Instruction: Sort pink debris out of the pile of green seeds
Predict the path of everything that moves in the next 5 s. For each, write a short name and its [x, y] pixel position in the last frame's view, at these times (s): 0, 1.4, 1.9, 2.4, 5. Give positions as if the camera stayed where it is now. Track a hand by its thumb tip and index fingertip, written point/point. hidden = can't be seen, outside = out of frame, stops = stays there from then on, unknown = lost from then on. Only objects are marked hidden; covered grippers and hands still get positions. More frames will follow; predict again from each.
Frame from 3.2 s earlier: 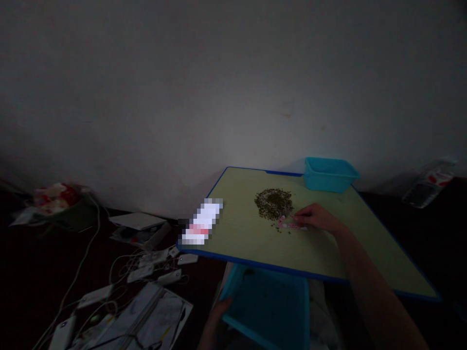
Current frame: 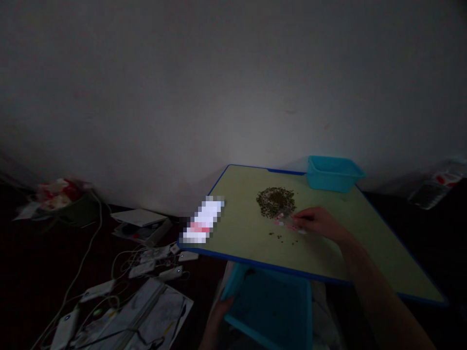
small clear plastic scraper with pink pattern: [287, 223] [285, 256] [281, 261] [283, 256] [274, 209]
left hand: [232, 292]/[231, 291] [237, 290]/[241, 286] [236, 288]/[242, 281] [233, 287]/[240, 281] unknown
right hand: [292, 221]/[291, 226] [298, 257]/[292, 261] [295, 261]/[292, 271] [295, 254]/[295, 265] [281, 208]/[279, 211]

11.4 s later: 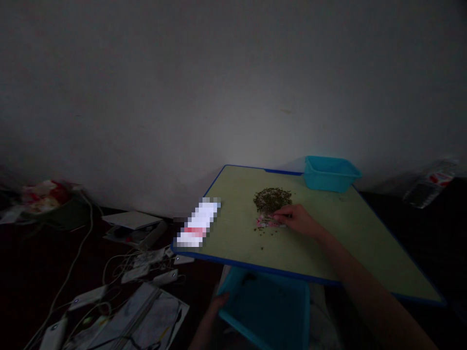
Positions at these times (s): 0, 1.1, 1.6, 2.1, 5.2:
small clear plastic scraper with pink pattern: [265, 222] [267, 223] [275, 219] [276, 225] [277, 225]
right hand: [274, 218]/[271, 221] [275, 219]/[272, 222] [284, 215]/[283, 219] [284, 219]/[280, 221] [283, 221]/[282, 224]

